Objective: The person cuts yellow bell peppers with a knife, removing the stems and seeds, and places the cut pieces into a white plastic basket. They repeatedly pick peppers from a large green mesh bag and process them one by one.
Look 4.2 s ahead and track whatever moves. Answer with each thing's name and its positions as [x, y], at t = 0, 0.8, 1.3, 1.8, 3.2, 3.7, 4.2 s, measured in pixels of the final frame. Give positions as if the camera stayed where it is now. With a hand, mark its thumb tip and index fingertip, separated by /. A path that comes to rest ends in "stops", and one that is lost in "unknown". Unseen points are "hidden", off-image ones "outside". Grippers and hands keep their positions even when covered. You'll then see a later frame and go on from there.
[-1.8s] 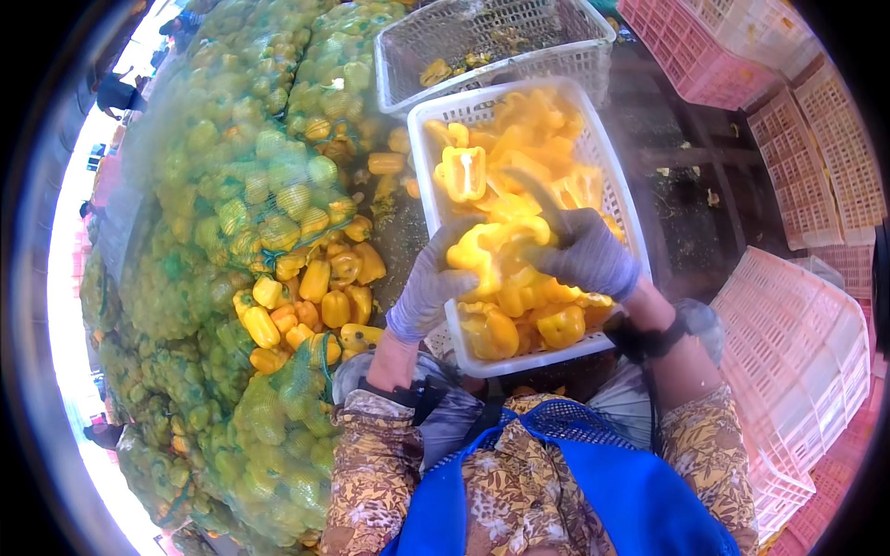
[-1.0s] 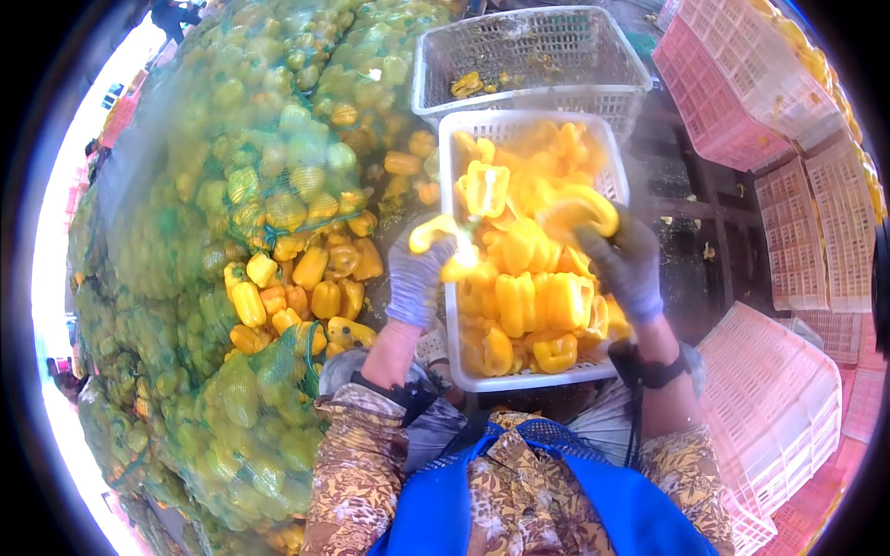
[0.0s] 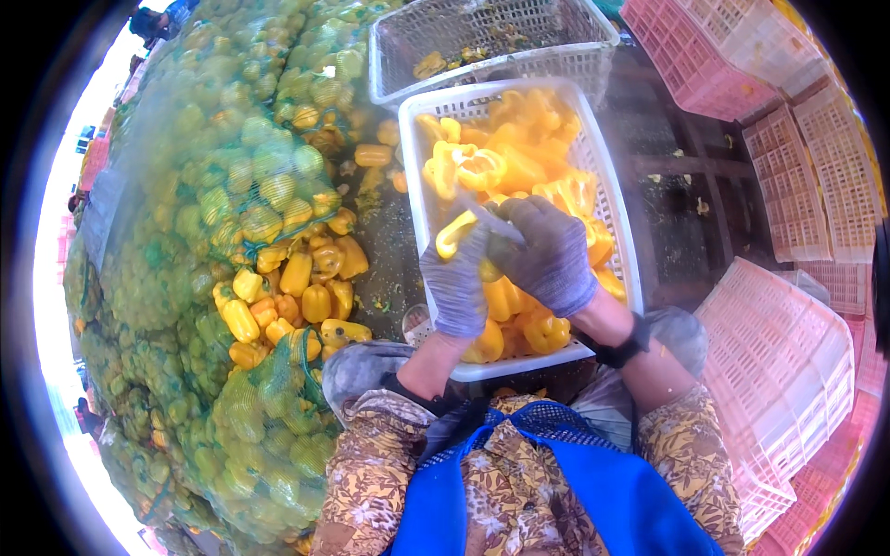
curved knife: [494, 222] [601, 111] [554, 162] [506, 193] [567, 205] [550, 179] [499, 240]
yellow bell pepper: [316, 303] [316, 303] [321, 297] [334, 236] [499, 258] [485, 234] [493, 247]
left hand: [481, 227]/[476, 206] [279, 250]/[275, 226] [338, 305]/[315, 292] [350, 252]/[314, 222] [467, 251]/[489, 204] [494, 262]/[466, 216] [500, 261]/[490, 196]
right hand: [497, 238]/[497, 210] [560, 143]/[553, 129] [539, 209]/[537, 195] [506, 247]/[491, 216] [554, 225]/[527, 242] [508, 220]/[531, 199] [493, 261]/[500, 201]

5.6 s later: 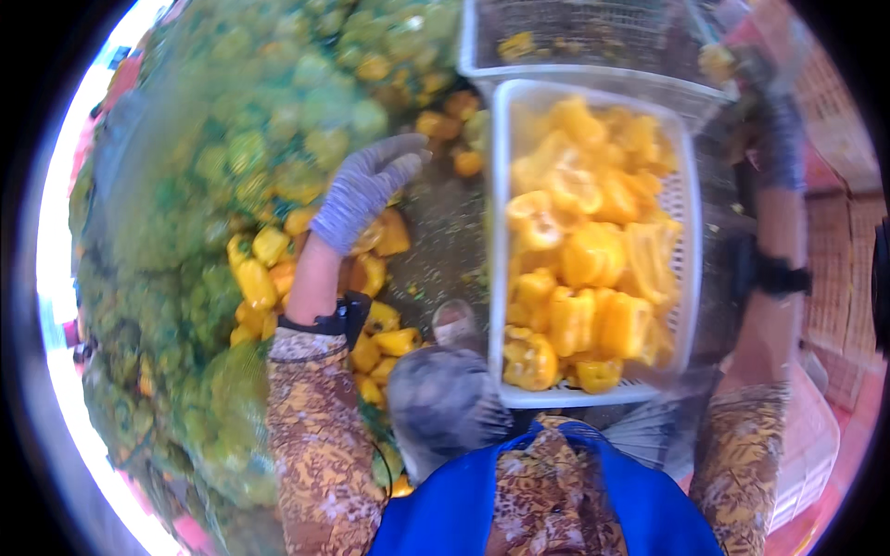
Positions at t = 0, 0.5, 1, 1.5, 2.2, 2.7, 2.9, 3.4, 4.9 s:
curved knife: hidden [677, 182] [684, 208] [646, 238] [629, 243] [650, 98] [575, 20] [541, 52] [627, 62]
long blemished yellow pepper: hidden hidden [372, 233] [416, 172] [476, 116] [580, 109] [515, 49] [512, 39] [547, 28]
left hand: [415, 162]/[421, 143] [372, 241]/[375, 224] [374, 245]/[363, 219] [378, 177]/[372, 153] [463, 154]/[424, 114] [533, 139]/[533, 99] [510, 79]/[484, 54] [492, 35]/[492, 40] [543, 47]/[526, 17]
right hand: [749, 71]/[749, 53] [637, 223]/[633, 199] [640, 245]/[633, 223] [611, 280]/[605, 256] [617, 280]/[605, 247] [631, 135]/[616, 141] [580, 60]/[572, 44] [568, 80]/[573, 45] [633, 88]/[635, 77]

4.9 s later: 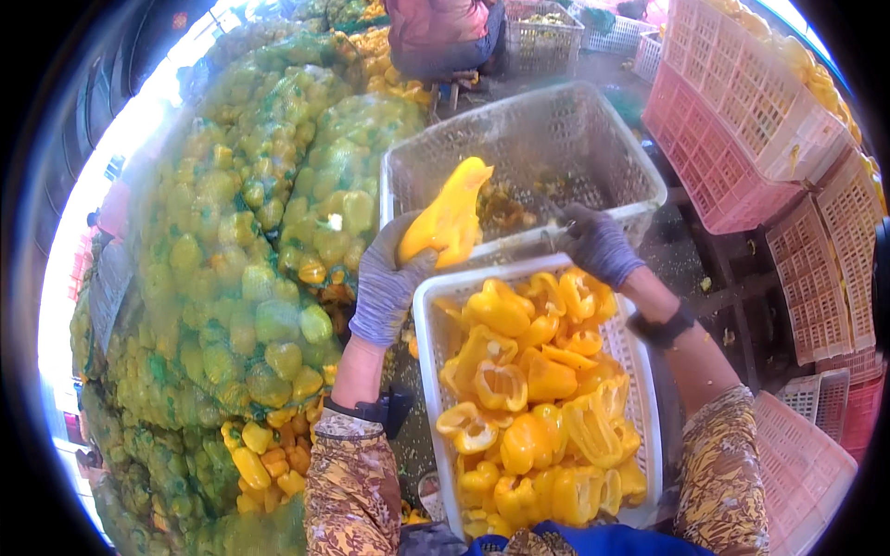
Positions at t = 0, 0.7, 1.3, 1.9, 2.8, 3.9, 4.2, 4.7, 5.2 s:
curved knife: [549, 208] [589, 324] [520, 412] [546, 445] [423, 328] [601, 371] [555, 356] [487, 437] [413, 355]
orange-yellow bell pepper: [366, 416] [366, 416] [391, 408] [358, 404] [408, 361] [470, 342] stops
large spotted yellow pepper: [324, 427] [324, 427] [324, 427] [324, 427] [324, 427] [324, 427] [342, 415] [335, 441] [371, 334]
left hand: [441, 254]/[422, 215] [372, 457]/[367, 442] [392, 389]/[389, 376] [365, 409]/[359, 393] [401, 358]/[400, 339] [350, 434]/[340, 419] [356, 433]/[348, 413] [343, 456]/[344, 414] [389, 352]/[364, 312]
right hand: [560, 238]/[562, 223] [594, 351]/[583, 328] [539, 439]/[524, 417] [560, 480]/[554, 456] [446, 374]/[457, 361] [582, 401]/[579, 371] [556, 416]/[553, 383] [507, 493]/[502, 459] [471, 379]/[459, 337]

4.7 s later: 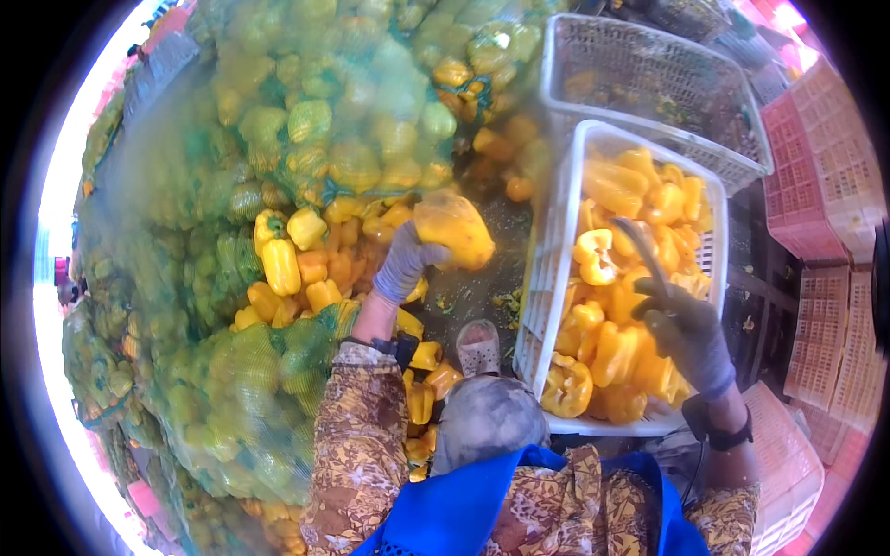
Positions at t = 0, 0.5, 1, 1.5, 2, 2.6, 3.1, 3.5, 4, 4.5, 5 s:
curved knife: [645, 257] [647, 144] [676, 112] [696, 89] [673, 74] [635, 118] [630, 129] [610, 103] [624, 72] [638, 79] hidden
large spotted yellow pepper: [453, 229] [617, 110] [648, 45] [667, 68] [628, 101] [630, 99] [641, 102] [638, 99] [633, 65] [645, 76] [632, 65]
left hand: [450, 252]/[454, 212] [610, 137]/[589, 99] [650, 51]/[643, 32] [668, 85]/[651, 50] [624, 129]/[613, 101] [624, 112]/[622, 104] [624, 106]/[617, 98] [624, 103]/[622, 95] [623, 66]/[620, 67] [633, 78]/[629, 76] [626, 75]/[620, 61]
right hand: [649, 319]/[646, 286] [677, 187]/[689, 148] [691, 145]/[691, 141] [691, 122]/[681, 127] [656, 123]/[663, 99] [669, 163]/[668, 132] [678, 151]/[678, 129] [665, 130]/[665, 120] [665, 101]/[663, 93] [677, 106]/[676, 97] [702, 119]/[701, 117]

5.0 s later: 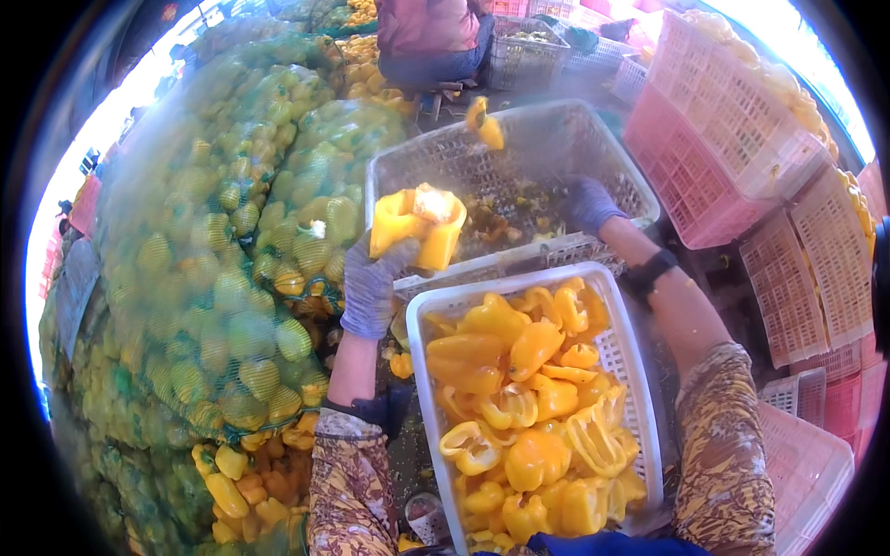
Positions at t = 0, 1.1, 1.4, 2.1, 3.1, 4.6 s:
curved knife: hidden [465, 244] [589, 180] hidden [464, 370] [595, 455]
large spotted yellow pepper: [417, 227] [430, 272] [414, 277] [454, 330] stops
yellow bell pepper: hidden hidden hidden hidden [336, 435] [486, 488]
left hand: [416, 243]/[412, 219] [424, 294]/[411, 263] [413, 299]/[398, 265] [336, 408]/[336, 390] [332, 429]/[324, 410] [517, 510]/[472, 447]
right hand: [553, 201]/[552, 197] [522, 235]/[510, 212] [574, 203]/[587, 162] [566, 318]/[555, 290] [495, 393]/[473, 366] [595, 500]/[593, 489]

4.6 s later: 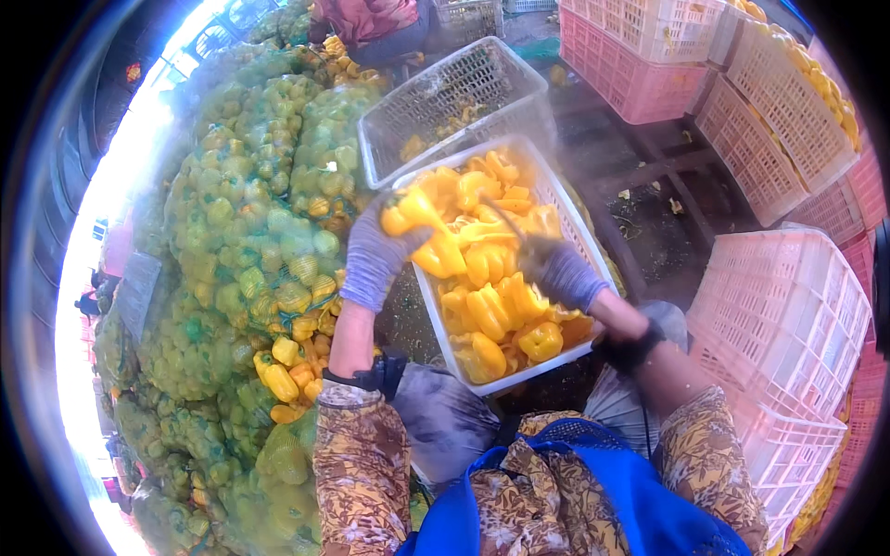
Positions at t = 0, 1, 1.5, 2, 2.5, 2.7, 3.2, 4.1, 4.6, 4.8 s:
curved knife: [508, 222] [486, 211] [477, 206] [467, 161] [459, 122] [457, 133] [448, 191] [485, 246] [493, 263] [501, 269]
yellow bell pepper: [414, 217] [489, 255] [490, 237] [479, 212] hidden hidden hidden hidden hidden hidden
small yellow bell pepper: [369, 287] [369, 287] [369, 287] [369, 287] [374, 289] [375, 290] [381, 292] [441, 233] [467, 234] [450, 237]
left hand: [432, 226]/[406, 197] [501, 283]/[495, 237] [509, 252]/[493, 234] [485, 236]/[466, 206] [395, 280]/[386, 274] [388, 274]/[381, 279] [386, 296]/[365, 290] [448, 250]/[421, 220] [465, 250]/[444, 219] [454, 243]/[433, 222]
right hand: [523, 263]/[524, 260] [503, 252]/[495, 237] [495, 227]/[485, 215] [459, 136]/[466, 134] [468, 155]/[468, 143] [468, 168]/[466, 153] [457, 225]/[453, 213] [498, 291]/[498, 270] [495, 290]/[501, 286] [512, 300]/[517, 306]

